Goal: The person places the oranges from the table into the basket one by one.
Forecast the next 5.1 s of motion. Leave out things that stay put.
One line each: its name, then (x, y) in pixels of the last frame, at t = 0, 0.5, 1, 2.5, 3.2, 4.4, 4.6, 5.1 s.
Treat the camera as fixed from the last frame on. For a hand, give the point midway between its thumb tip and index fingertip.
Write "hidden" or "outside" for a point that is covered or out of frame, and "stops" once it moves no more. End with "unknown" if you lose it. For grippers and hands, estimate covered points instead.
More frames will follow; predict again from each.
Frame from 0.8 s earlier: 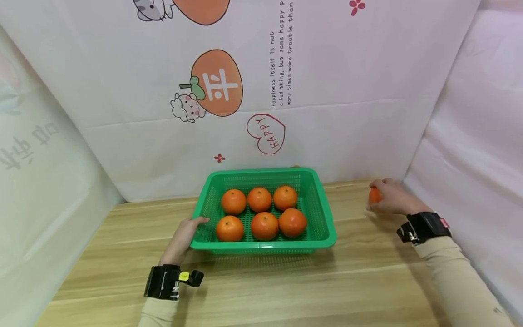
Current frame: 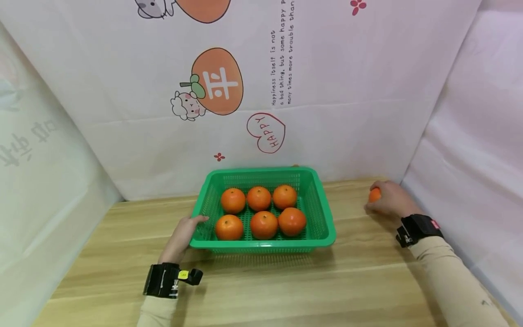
orange: (377, 195) (375, 196) (374, 196) (325, 181) (302, 186) (272, 195) (272, 197) (275, 209)
right hand: (374, 199) (373, 198) (370, 198) (322, 186) (298, 190) (268, 199) (268, 200) (272, 213)

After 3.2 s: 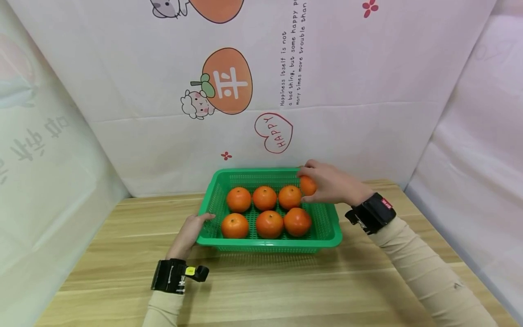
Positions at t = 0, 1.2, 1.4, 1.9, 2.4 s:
orange: (309, 186) (278, 195) (278, 197) (281, 209) hidden
right hand: (304, 190) (274, 199) (274, 200) (278, 212) unknown

